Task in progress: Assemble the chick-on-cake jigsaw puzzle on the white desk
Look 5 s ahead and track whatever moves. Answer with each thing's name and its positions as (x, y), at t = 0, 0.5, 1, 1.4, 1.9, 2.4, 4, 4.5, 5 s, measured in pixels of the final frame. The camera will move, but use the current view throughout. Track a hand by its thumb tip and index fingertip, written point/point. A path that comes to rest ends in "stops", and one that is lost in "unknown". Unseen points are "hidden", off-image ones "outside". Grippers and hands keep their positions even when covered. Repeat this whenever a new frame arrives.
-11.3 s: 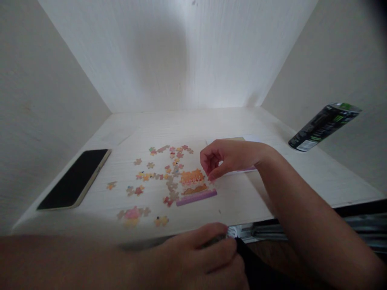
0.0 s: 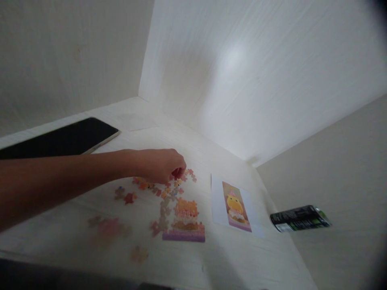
small cream and orange puzzle piece: (181, 176) (209, 200) (205, 215) (202, 218) (202, 219) (202, 225) hidden hidden hidden
left hand: (169, 176)/(176, 181) (205, 207)/(213, 196) (190, 236)/(189, 216) (191, 236)/(189, 215) (191, 234)/(191, 214) (194, 230)/(194, 220) (179, 213)/(181, 215) (180, 210)/(177, 222) unknown

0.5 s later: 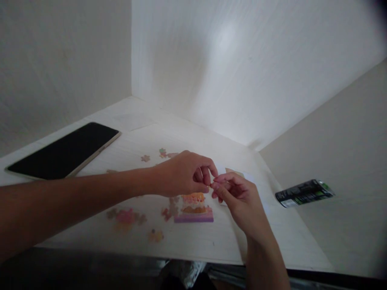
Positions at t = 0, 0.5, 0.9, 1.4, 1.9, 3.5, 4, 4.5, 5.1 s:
small cream and orange puzzle piece: (212, 184) (210, 199) (208, 202) (208, 203) (209, 208) hidden hidden hidden hidden
left hand: (209, 191)/(215, 181) (198, 218)/(196, 201) (199, 218)/(196, 201) (199, 217)/(197, 200) (201, 212)/(200, 204) (186, 199)/(188, 201) (187, 197)/(185, 207) unknown
right hand: (213, 184)/(214, 183) (215, 198)/(211, 202) (212, 203)/(210, 207) (212, 207)/(208, 206) (211, 211)/(212, 207) (196, 214)/(195, 201) stops

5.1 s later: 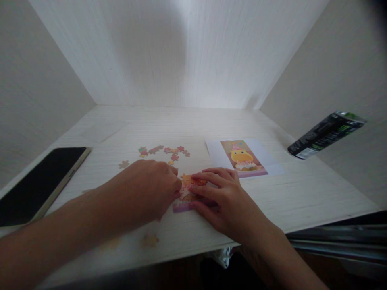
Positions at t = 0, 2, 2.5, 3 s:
left hand: (168, 194)/(166, 199) (164, 158)/(174, 156) (166, 159)/(179, 157) (163, 158)/(169, 160)

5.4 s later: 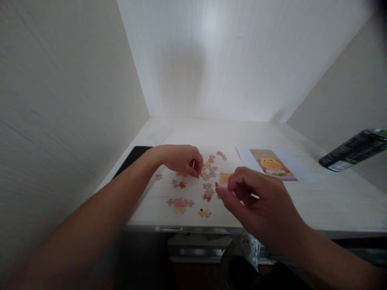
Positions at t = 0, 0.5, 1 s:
beige and pink puzzle piece: (200, 176) (208, 183) (195, 194)
left hand: (197, 176)/(198, 177) (214, 187)/(211, 179) (178, 160)/(181, 160)
right hand: (220, 189)/(232, 201) (213, 190)/(211, 184) (202, 193)/(199, 198)

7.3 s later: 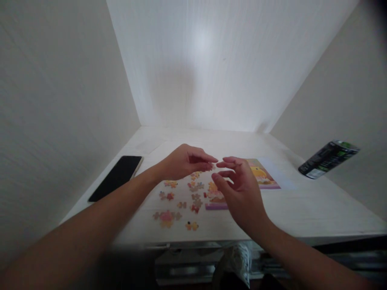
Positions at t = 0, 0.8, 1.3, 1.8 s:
small pink puzzle piece: (213, 165) (187, 188) (169, 205) (168, 209)
left hand: (211, 169)/(217, 162) (172, 201)/(173, 188) (170, 193)/(171, 182) (167, 174)/(164, 169)
right hand: (214, 174)/(222, 164) (189, 189)/(190, 190) (175, 202)/(171, 203) (176, 205)/(171, 210)

